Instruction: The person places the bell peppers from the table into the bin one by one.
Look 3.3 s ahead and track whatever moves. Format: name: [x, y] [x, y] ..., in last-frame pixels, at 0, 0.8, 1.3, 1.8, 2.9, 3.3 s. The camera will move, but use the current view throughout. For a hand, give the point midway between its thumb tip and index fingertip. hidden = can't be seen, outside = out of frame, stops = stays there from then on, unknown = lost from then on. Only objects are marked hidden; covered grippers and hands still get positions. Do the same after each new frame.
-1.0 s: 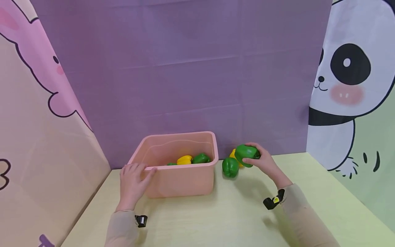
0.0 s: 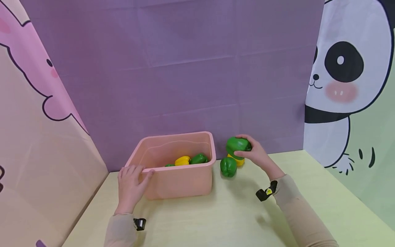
large green bell pepper: [238, 148] [235, 143] [232, 141] [231, 136] [218, 133] [215, 132]
right hand: [229, 144] [226, 140] [224, 137] [223, 132] [209, 130] [207, 129]

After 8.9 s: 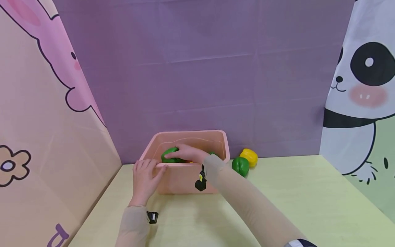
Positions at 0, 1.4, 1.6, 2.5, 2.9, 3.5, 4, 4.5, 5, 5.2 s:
right hand: [163, 157] [164, 161] [164, 162] [165, 161] [165, 157] [163, 154] [170, 146] [187, 137] [215, 131] [226, 138]

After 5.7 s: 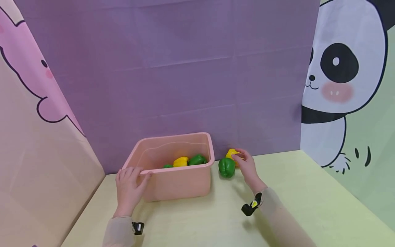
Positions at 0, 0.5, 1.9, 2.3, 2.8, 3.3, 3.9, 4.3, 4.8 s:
right hand: [227, 151] [225, 159] [222, 163] [225, 163] [221, 161] [218, 162] [217, 162] [219, 162] [221, 162]

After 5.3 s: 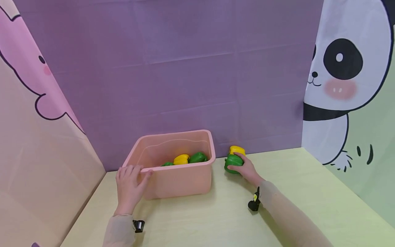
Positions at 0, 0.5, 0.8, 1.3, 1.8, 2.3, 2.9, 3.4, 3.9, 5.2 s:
green bell pepper: [234, 164] [236, 160] [237, 158] [237, 154] [238, 151] [239, 150] [240, 145] [240, 142] [239, 140] [237, 135]
right hand: [225, 158] [227, 154] [228, 151] [228, 147] [229, 144] [230, 144] [232, 139] [231, 136] [230, 134] [228, 129]

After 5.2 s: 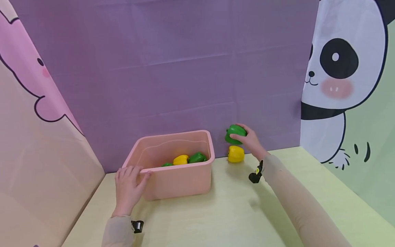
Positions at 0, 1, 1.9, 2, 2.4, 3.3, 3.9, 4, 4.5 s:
green bell pepper: [236, 134] [235, 130] [233, 124] [233, 123] [231, 121] [226, 119] [224, 118] [223, 118] [220, 118]
right hand: [227, 129] [227, 125] [224, 118] [224, 118] [222, 116] [218, 114] [215, 113] [214, 113] [211, 112]

